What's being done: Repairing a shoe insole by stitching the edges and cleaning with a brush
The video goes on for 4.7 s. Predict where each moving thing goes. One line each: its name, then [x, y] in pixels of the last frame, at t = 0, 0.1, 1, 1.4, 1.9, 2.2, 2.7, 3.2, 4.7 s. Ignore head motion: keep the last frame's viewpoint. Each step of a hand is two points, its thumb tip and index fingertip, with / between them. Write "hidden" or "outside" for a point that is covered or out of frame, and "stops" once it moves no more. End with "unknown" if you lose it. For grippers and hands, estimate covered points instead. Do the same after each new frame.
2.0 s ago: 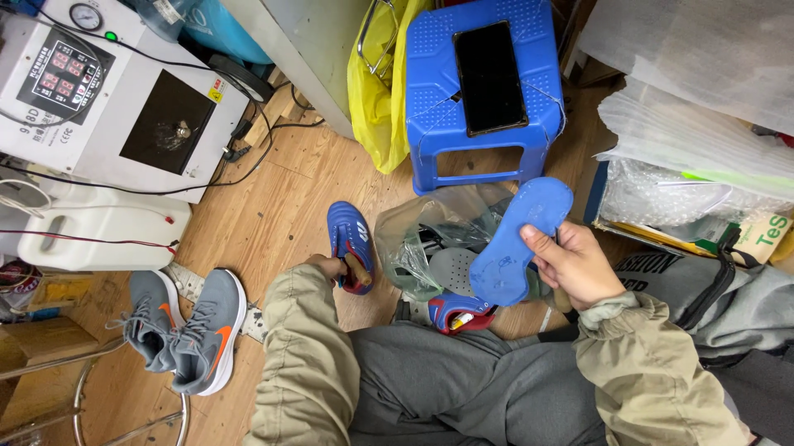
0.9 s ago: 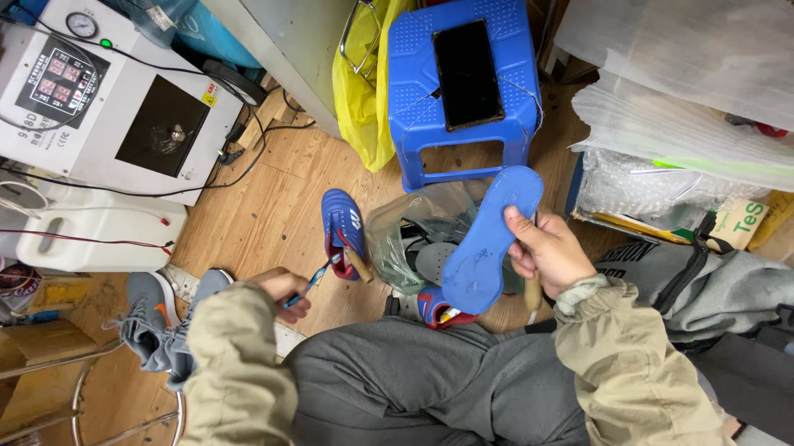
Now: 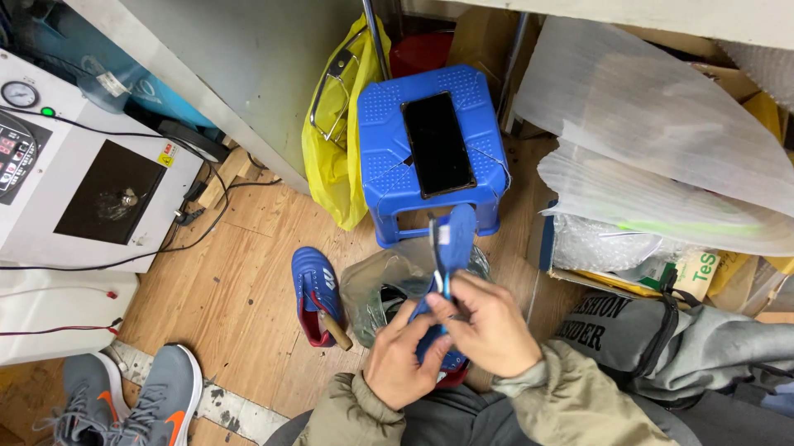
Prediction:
blue shoe insole: [447, 275] [435, 290] [383, 330] [390, 327] [385, 323] [384, 331] [174, 337] [144, 350] [419, 306]
blue and white toothbrush: [442, 273] [455, 255] [412, 325] [416, 320] [395, 337] [462, 259] [338, 356] [293, 314] [292, 327]
wooden-handled stitching awl: hidden hidden [534, 305] [519, 305] [501, 305] hidden hidden hidden [465, 329]
left hand: [446, 336]/[444, 310] [430, 331]/[424, 311] [329, 311]/[415, 333] [334, 311]/[416, 329] [322, 319]/[393, 275] [323, 327]/[394, 281] [104, 401]/[140, 302] [96, 415]/[182, 309] [372, 305]/[430, 286]
right hand: [430, 300]/[443, 311] [455, 284]/[457, 285] [459, 333]/[455, 318] [458, 328]/[456, 324] [431, 340]/[439, 336] [488, 269]/[497, 272] [379, 361]/[377, 355] [320, 321]/[323, 317] [424, 324]/[419, 311]

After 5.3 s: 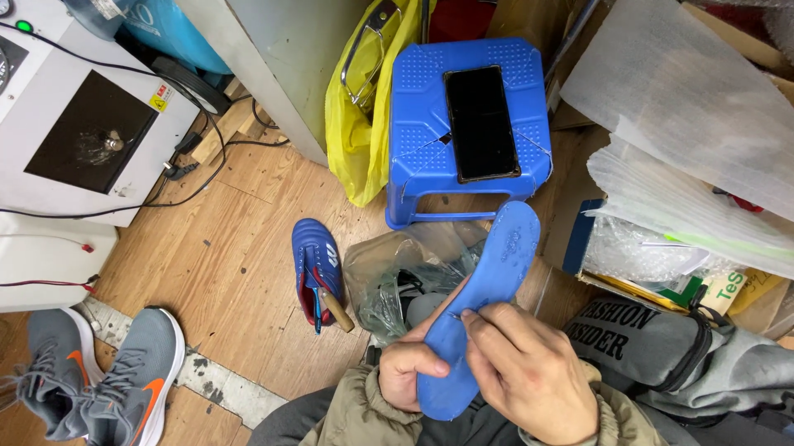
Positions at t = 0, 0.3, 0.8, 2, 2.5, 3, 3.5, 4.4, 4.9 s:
left hand: [441, 367]/[484, 278] [440, 371]/[479, 276] [443, 373]/[474, 275] [448, 378]/[474, 277] [448, 376]/[470, 279] [445, 369]/[465, 281] [444, 370]/[467, 281] stops
right hand: [469, 333]/[465, 327] [466, 336]/[460, 323] [459, 345]/[455, 333] [459, 347]/[454, 336] [465, 332]/[460, 326] [469, 339]/[455, 329] [464, 351]/[448, 334] [463, 349]/[448, 335] [474, 329]/[461, 320]

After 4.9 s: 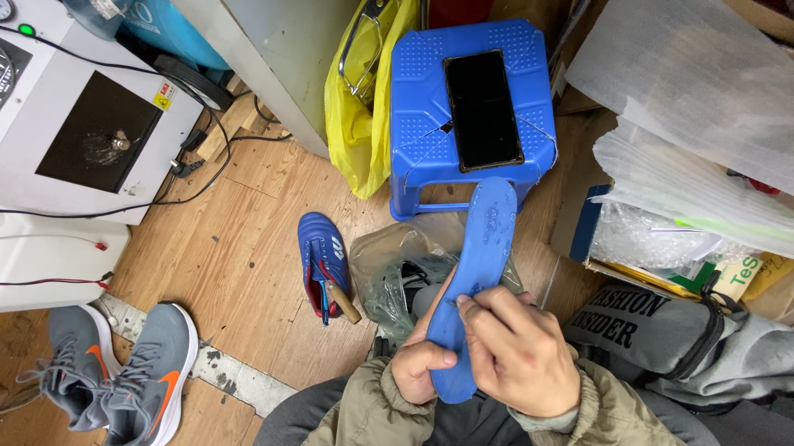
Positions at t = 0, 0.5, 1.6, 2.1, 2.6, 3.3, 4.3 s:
blue shoe insole: [471, 282] [467, 280] [465, 280] [469, 283] [468, 303] [466, 288] [469, 287]
wooden-handled stitching awl: [511, 327] [505, 326] [502, 325] [508, 333] [553, 315] [515, 331] [510, 331]
left hand: [451, 360]/[471, 265] [445, 353]/[467, 263] [441, 349]/[463, 262] [446, 349]/[467, 262] [438, 342]/[492, 297] [411, 302]/[474, 270] [409, 296]/[477, 266]
right hand: [474, 317]/[460, 308] [464, 323]/[449, 313] [463, 323]/[445, 313] [465, 332]/[446, 318] [505, 291]/[502, 284] [473, 310]/[466, 305] [469, 308]/[459, 304]

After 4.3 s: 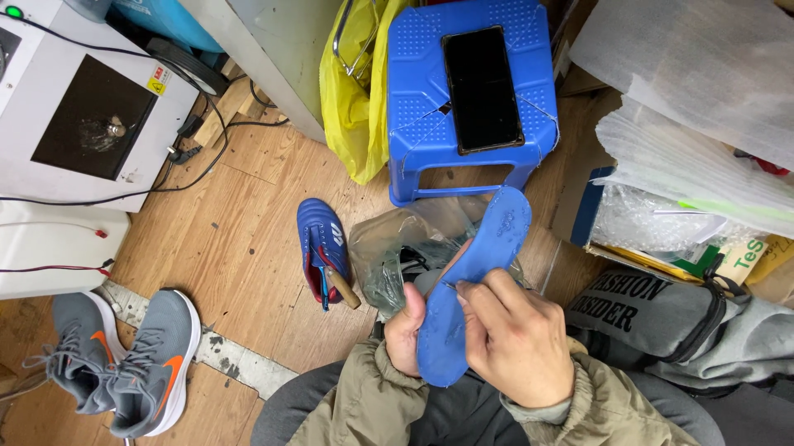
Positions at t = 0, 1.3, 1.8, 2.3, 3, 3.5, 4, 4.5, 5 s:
wooden-handled stitching awl: [511, 317] [510, 323] [511, 324] [502, 315] [521, 299] [541, 297] [528, 309] [535, 306] [534, 304]
left hand: [408, 283]/[477, 251] [410, 295]/[475, 247] [404, 296]/[472, 249] [398, 283]/[472, 236] [460, 347]/[471, 250] [433, 295]/[456, 278] [437, 295]/[455, 275] [436, 291]/[455, 274] [442, 297]/[455, 267]
right hand: [469, 294]/[459, 290] [468, 302]/[461, 299] [466, 306]/[458, 299] [463, 296]/[456, 294] [481, 275]/[479, 278] [493, 272]/[493, 269] [476, 293]/[474, 290] [489, 283]/[487, 285] [486, 280]/[484, 285]

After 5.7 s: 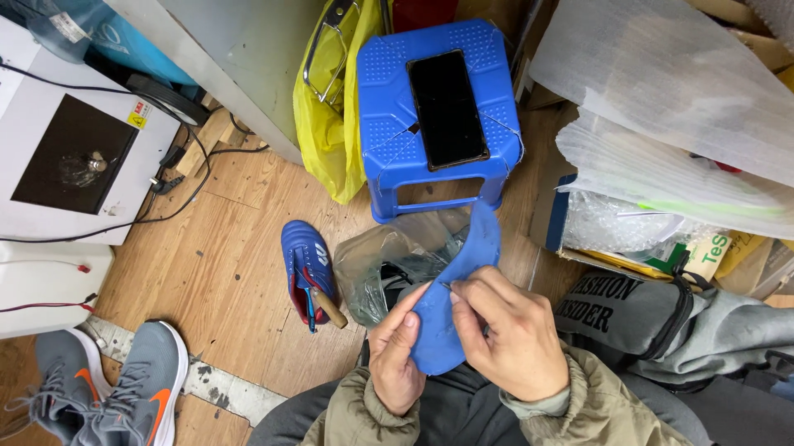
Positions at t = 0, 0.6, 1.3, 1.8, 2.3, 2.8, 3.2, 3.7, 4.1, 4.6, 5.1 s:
wooden-handled stitching awl: [501, 316] [510, 314] [508, 317] [505, 312] [505, 313] [505, 311] [503, 312] [505, 310] [514, 303] stops
right hand: [458, 294]/[453, 291] [465, 293]/[461, 295] [455, 305]/[452, 306] [457, 296]/[458, 303] [458, 295]/[457, 302] [459, 294]/[458, 302] [455, 296]/[457, 305] [462, 287]/[461, 293] [472, 277]/[469, 282] [466, 286]/[467, 295] [465, 286]/[466, 295]

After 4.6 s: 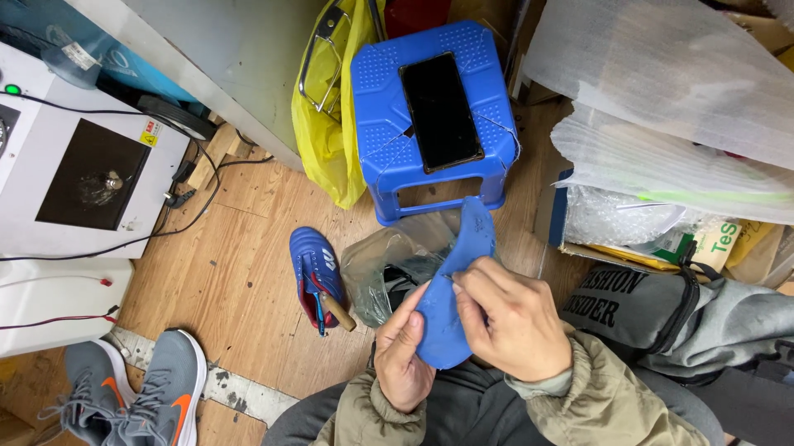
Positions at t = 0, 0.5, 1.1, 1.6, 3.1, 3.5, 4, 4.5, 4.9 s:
wooden-handled stitching awl: [507, 304] [505, 306] [505, 306] [493, 307] [489, 301] stops
left hand: [415, 315]/[428, 283] [414, 316]/[426, 284] [437, 323]/[433, 278] [431, 319]/[434, 278] stops
right hand: [459, 286]/[461, 294] [458, 285]/[460, 295] [459, 291]/[466, 306] [445, 299]/[452, 313] [446, 305]/[445, 305] [441, 303]/[447, 311] [446, 298]/[449, 304] [441, 298]/[449, 310] [441, 303]/[444, 310]

